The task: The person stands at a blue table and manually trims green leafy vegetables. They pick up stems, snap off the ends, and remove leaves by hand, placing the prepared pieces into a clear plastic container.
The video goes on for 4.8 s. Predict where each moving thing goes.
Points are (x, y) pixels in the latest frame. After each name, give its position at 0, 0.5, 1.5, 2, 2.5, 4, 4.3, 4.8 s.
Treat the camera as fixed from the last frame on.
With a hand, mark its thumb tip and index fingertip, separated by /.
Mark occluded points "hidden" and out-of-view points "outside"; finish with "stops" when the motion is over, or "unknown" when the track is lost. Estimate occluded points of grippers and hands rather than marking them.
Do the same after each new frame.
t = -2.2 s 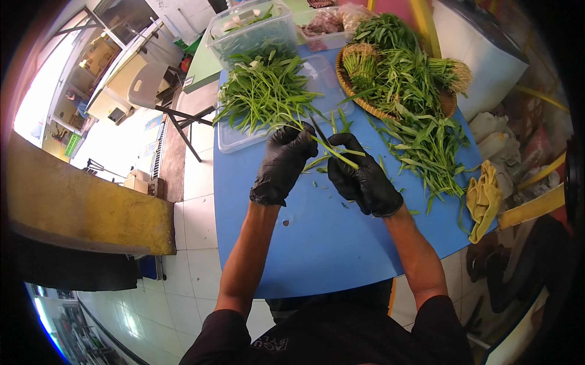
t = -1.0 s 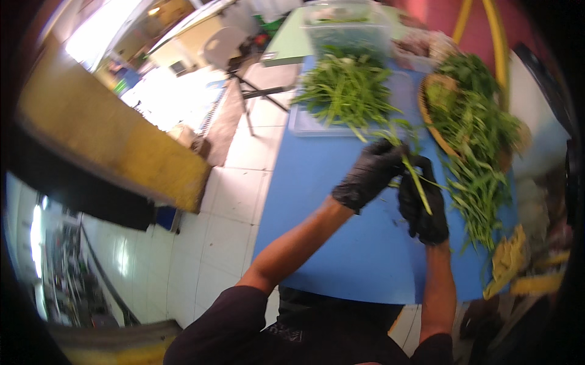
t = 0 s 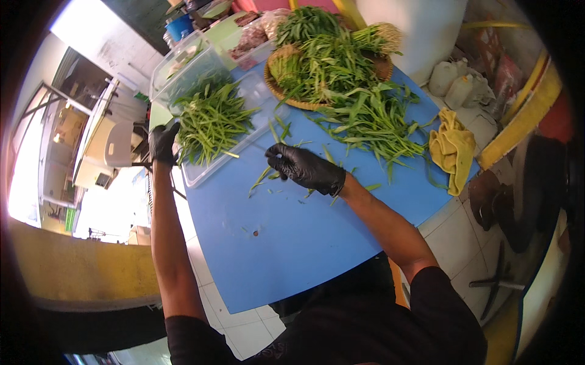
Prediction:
small dark knife: (261, 149) hidden hidden (328, 131) (303, 193) (401, 150) (405, 132) (413, 87)
small clump of green leaves: hidden (374, 108) (410, 79) (324, 172) (284, 203) hidden hidden hidden
broad-leafed water spinach stem: hidden hidden hidden hidden hidden (375, 135) (377, 122) (366, 130)
left hand: (176, 125)/(170, 126) (231, 182)/(227, 170) (241, 191)/(239, 183) (248, 191)/(245, 181) (247, 189)/(245, 181) (204, 147)/(180, 122) (229, 177)/(218, 160) (340, 201)/(346, 178)
right hand: (276, 160)/(274, 152) (405, 132)/(412, 117) (418, 95)/(420, 87) (323, 175)/(320, 158) (312, 209)/(320, 200) (411, 163)/(413, 158) (422, 123)/(428, 118) (407, 113)/(408, 104)

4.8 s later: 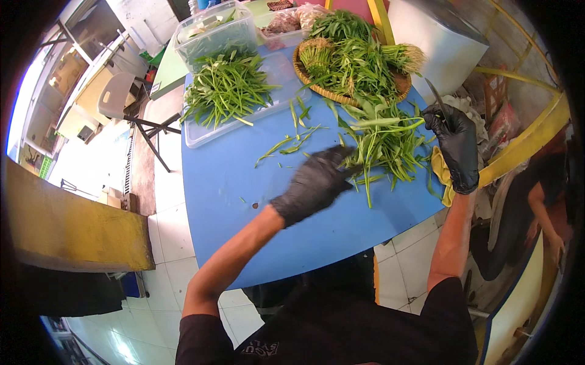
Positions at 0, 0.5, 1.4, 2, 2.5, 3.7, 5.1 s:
small dark knife: (437, 98) hidden hidden hidden (289, 125) (259, 154) hidden
broad-leafed water spinach stem: (388, 124) (426, 30) (243, 142) (210, 141) (249, 151) (239, 150) (225, 170)
left hand: (348, 186)/(358, 165) (366, 179)/(368, 157) (267, 156)/(268, 149) (232, 144)/(237, 143) (272, 160)/(273, 167) (261, 158)/(264, 158) (260, 159)/(257, 162)
right hand: (428, 117)/(429, 111) (444, 117)/(442, 105) (277, 170)/(277, 160) (302, 160)/(303, 158) (270, 158)/(271, 156) (276, 163)/(269, 156) (319, 149)/(311, 128)

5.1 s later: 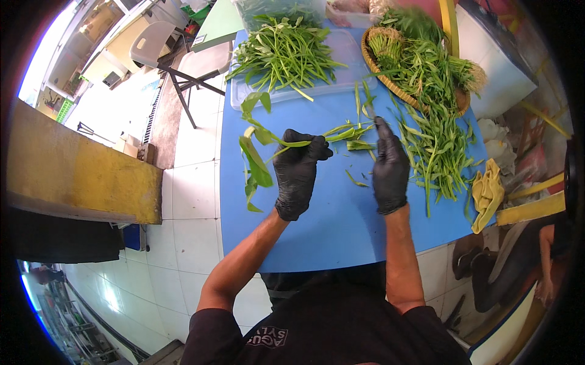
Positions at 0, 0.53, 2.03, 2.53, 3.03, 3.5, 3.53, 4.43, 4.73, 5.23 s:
small dark knife: hidden (334, 152) (339, 165) (338, 158) (344, 164) (342, 162) (342, 162) (330, 144) (330, 140) (328, 145)
broad-leafed water spinach stem: (279, 142) (289, 121) (289, 121) (288, 126) (290, 126) (288, 128) (288, 128) (302, 135) (307, 137) (314, 139)
left hand: (322, 140)/(316, 143) (312, 133)/(314, 132) (314, 135)/(314, 136) (314, 135)/(316, 136) (315, 137)/(316, 136) (314, 136)/(315, 135) (316, 137)/(316, 136) (328, 149)/(332, 145) (330, 149)/(338, 145) (326, 145)/(333, 149)
right hand: (379, 144)/(378, 121) (349, 170)/(336, 150) (357, 182)/(338, 158) (353, 177)/(337, 156) (359, 179)/(341, 157) (358, 181)/(341, 157) (358, 180)/(341, 157) (346, 168)/(341, 156) (346, 165)/(340, 152) (343, 169)/(336, 155)

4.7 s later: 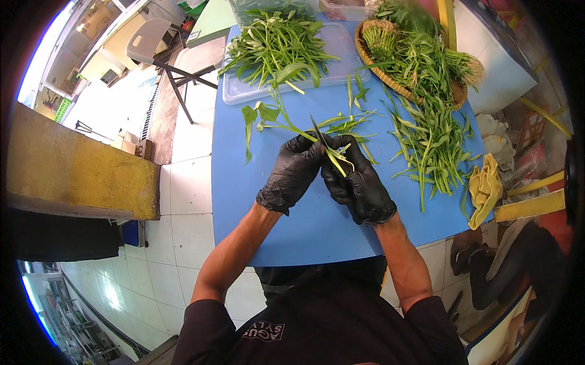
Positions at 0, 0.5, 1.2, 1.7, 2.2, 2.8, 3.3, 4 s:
small dark knife: (319, 133) (317, 138) (322, 130) (314, 122) (378, 149) (424, 175) (395, 163) (336, 142)
broad-leafed water spinach stem: (296, 130) (303, 132) (309, 135) (315, 129) (275, 39) hidden hidden hidden
branched water spinach stem: hidden hidden hidden hidden hidden (426, 157) (342, 116) (293, 119)
left hand: (320, 142)/(329, 138) (315, 138)/(323, 142) (314, 138)/(317, 141) (319, 137)/(325, 138) (248, 39)/(235, 49) (269, 153)/(271, 148) (351, 150)/(352, 146) (312, 140)/(315, 140)
right hand: (336, 158)/(329, 145) (333, 162)/(325, 148) (337, 158)/(329, 148) (330, 146)/(326, 143) (288, 55)/(289, 69) (423, 189)/(431, 189) (354, 155)/(363, 147) (335, 151)/(333, 140)

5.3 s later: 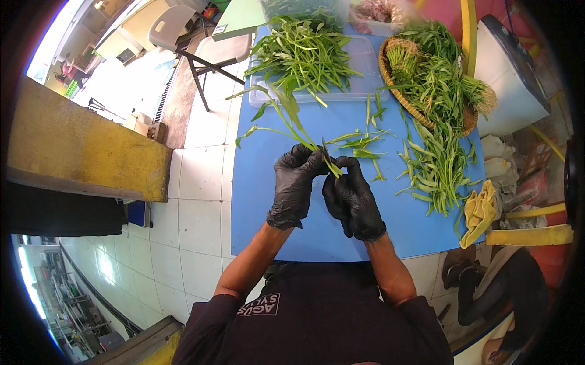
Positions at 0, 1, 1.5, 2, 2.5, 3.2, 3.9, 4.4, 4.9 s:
small dark knife: (325, 152) (320, 152) (317, 151) (316, 151) (316, 144) (316, 139) hidden hidden (350, 140)
branched water spinach stem: (303, 140) (304, 145) (303, 147) (312, 153) (314, 153) (305, 45) hidden hidden hidden
long-leafed water spinach stem: hidden hidden hidden hidden hidden hidden (438, 168) (515, 147) (311, 121)
left hand: (320, 154)/(322, 152) (316, 156)/(318, 153) (304, 148)/(308, 146) (308, 148)/(314, 149) (311, 146)/(316, 150) (295, 33)/(296, 43) (290, 130)/(291, 120) (328, 140)/(329, 129) (325, 147)/(328, 140)
right hand: (338, 179)/(333, 163) (330, 176)/(324, 161) (333, 180)/(321, 162) (333, 174)/(323, 160) (331, 168)/(326, 160) (327, 162)/(318, 140) (448, 194)/(451, 191) (484, 180)/(482, 172) (336, 163)/(338, 156)

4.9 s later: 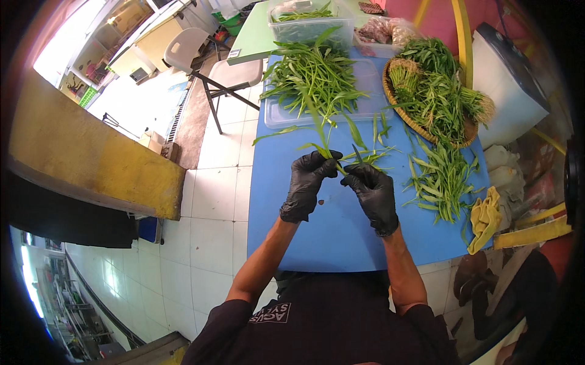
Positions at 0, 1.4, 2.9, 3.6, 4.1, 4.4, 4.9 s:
small dark knife: (358, 156) hidden (394, 160) (379, 159) (385, 163) (389, 165) (373, 154)
long-leafed water spinach stem: (323, 140) (299, 144) (347, 164) (355, 163) (311, 134) (336, 147) (320, 148)
left hand: (336, 163)/(339, 157) (324, 159)/(322, 156) (344, 177)/(344, 177) (343, 163)/(349, 168) (305, 128)/(308, 128) (337, 148)/(340, 147) (337, 158)/(336, 155)
right hand: (346, 178)/(348, 172) (365, 178)/(362, 173) (361, 172)/(363, 157) (351, 172)/(353, 163) (392, 167)/(401, 150) (362, 172)/(358, 170) (362, 169)/(362, 155)

